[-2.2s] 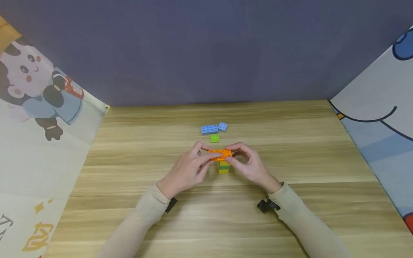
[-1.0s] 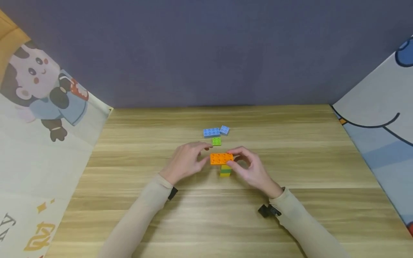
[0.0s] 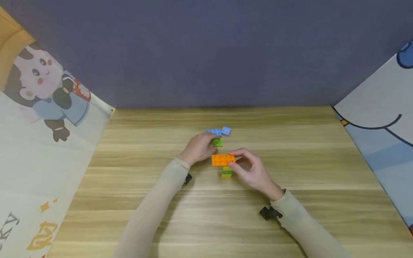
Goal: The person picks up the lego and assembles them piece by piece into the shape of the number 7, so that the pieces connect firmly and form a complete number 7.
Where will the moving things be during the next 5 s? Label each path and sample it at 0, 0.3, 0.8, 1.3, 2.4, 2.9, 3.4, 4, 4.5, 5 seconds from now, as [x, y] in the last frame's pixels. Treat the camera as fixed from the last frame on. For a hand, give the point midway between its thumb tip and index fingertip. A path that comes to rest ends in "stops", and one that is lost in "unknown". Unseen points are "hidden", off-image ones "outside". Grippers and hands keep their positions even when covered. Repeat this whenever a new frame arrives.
small lime green square brick: [217, 143] [217, 143] [218, 142] [218, 142] [212, 142] [208, 144] [206, 148] [206, 153] [204, 155] [204, 157]
left hand: [221, 145] [223, 144] [222, 143] [223, 143] [216, 142] [213, 144] [211, 149] [211, 154] [209, 157] [209, 158]

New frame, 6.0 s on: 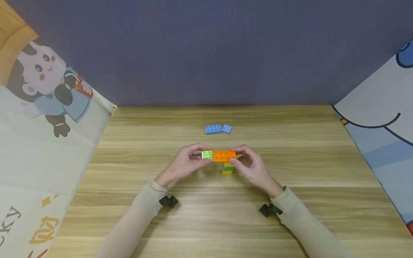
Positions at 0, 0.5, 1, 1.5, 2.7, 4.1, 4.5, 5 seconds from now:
right hand: [232, 157] [232, 157] [232, 157] [232, 157] [232, 157] [236, 137] [232, 134] [227, 130]

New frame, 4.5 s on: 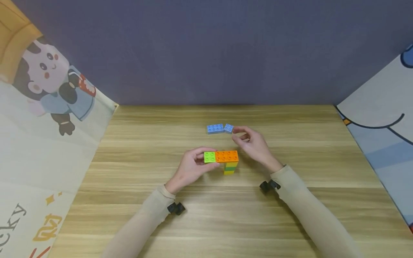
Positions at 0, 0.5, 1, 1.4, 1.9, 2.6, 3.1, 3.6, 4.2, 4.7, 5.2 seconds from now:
right hand: [235, 133] [229, 129] [224, 128] [223, 128] [222, 130] [221, 130] [221, 130] [220, 129] [221, 128] [222, 131] [221, 136]

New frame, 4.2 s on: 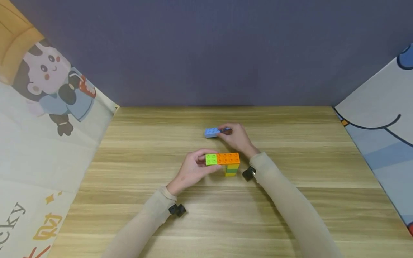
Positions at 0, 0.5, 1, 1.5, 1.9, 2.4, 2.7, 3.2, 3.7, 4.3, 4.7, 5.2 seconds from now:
small lime green square brick: [211, 159] [211, 159] [207, 165] [206, 167] [207, 167] [207, 167] [206, 167] [206, 167] [206, 169] stops
long light blue brick: [212, 133] [212, 134] [210, 138] [210, 141] [211, 143] [213, 143] [214, 145] [214, 150] [213, 159] [212, 163] stops
left hand: [221, 162] [221, 162] [217, 168] stops
right hand: [219, 132] [219, 134] [218, 139] [217, 144] [218, 146] [222, 147] [223, 149] [225, 155] [225, 163] [222, 169] stops

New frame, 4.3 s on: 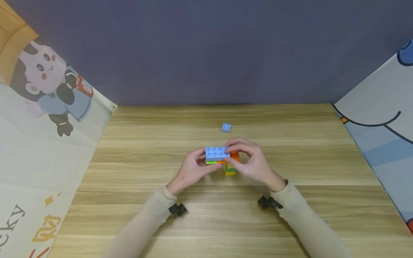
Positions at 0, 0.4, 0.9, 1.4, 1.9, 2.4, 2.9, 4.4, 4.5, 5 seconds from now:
left hand: [221, 160] [221, 160] [222, 160] [221, 160] [223, 160] [218, 152] [218, 153] [226, 156] stops
right hand: [227, 159] [227, 160] [228, 160] [226, 161] [227, 161] [228, 161] [228, 161] [232, 157] [232, 157] [237, 159]

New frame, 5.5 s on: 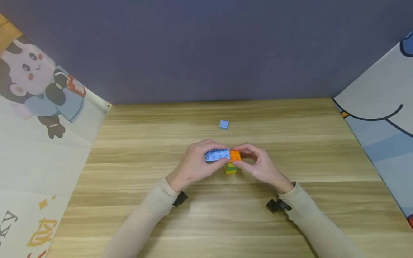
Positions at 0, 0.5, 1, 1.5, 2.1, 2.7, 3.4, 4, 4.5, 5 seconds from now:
right hand: [235, 158] [235, 157] [233, 138] [233, 124] [230, 124] stops

